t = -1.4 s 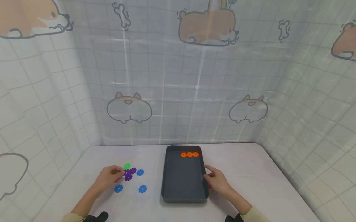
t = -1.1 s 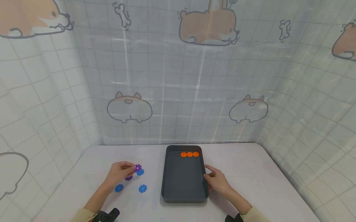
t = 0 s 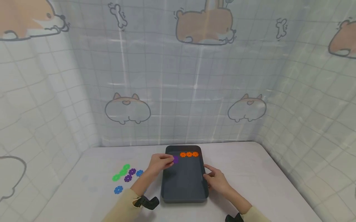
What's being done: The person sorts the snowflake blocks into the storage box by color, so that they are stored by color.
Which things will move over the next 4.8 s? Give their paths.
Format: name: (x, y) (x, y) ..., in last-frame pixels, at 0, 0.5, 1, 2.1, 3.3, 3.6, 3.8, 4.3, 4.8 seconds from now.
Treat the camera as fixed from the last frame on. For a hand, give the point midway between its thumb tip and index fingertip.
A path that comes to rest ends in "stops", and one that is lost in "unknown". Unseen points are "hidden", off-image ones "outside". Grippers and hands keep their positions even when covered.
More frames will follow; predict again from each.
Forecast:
purple snowflake block: (176, 160) (189, 159) (194, 159) (196, 162) stops
left hand: (168, 159) (182, 159) (187, 159) (189, 161) stops

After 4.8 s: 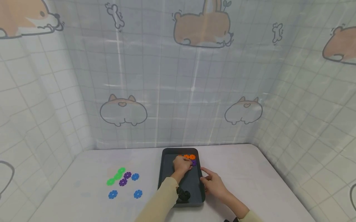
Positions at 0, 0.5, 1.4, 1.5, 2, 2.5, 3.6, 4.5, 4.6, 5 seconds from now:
purple snowflake block: (123, 182) (123, 182) (123, 182) (123, 182) hidden hidden (123, 182) (157, 168) (160, 168) (169, 166)
left hand: (187, 164) (187, 164) (173, 154) (169, 155) (147, 164) (127, 179) (117, 184) (150, 168) (153, 167) (162, 165)

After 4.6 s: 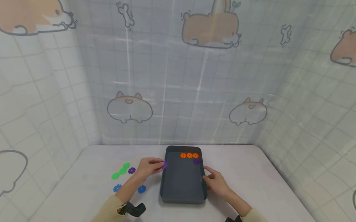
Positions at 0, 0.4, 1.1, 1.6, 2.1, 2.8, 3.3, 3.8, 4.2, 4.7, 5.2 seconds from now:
purple snowflake block: (164, 165) (173, 164) (186, 161) (191, 159) (190, 159) stops
left hand: (158, 163) (166, 162) (182, 159) (185, 158) (184, 158) (183, 160) stops

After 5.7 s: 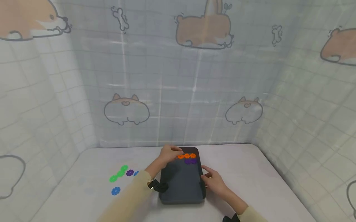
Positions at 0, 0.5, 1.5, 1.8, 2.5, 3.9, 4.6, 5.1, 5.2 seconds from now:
purple snowflake block: (130, 173) (130, 173) (130, 173) (130, 172) (130, 173) (156, 159) (173, 156) (182, 155) (183, 155)
left hand: (177, 153) (156, 146) (125, 170) (124, 173) (125, 173) (148, 159) (167, 156) (176, 154) (176, 154)

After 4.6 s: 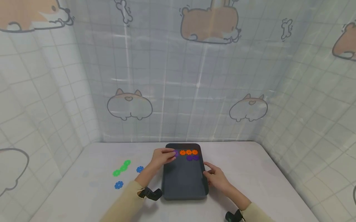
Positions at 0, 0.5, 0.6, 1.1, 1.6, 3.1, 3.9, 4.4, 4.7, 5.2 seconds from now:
purple snowflake block: (176, 154) (185, 153) (185, 153) (185, 153) (184, 156) stops
left hand: (169, 153) (178, 151) (179, 151) (179, 152) (178, 155) (178, 160) (176, 161) (176, 162) (175, 162) (176, 159)

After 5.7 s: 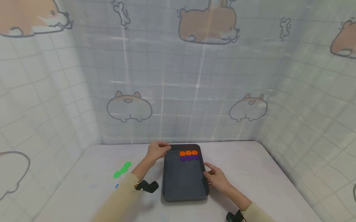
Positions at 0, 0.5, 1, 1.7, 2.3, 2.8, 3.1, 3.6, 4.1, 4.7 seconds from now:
green snowflake block: (117, 175) (117, 175) (117, 175) (117, 174) (115, 174) (123, 170) (138, 170) (157, 166) (176, 164) (190, 159)
left hand: (165, 148) (138, 156) (113, 169) (109, 176) (107, 177) (115, 171) (130, 169) (150, 166) (169, 163) (184, 158)

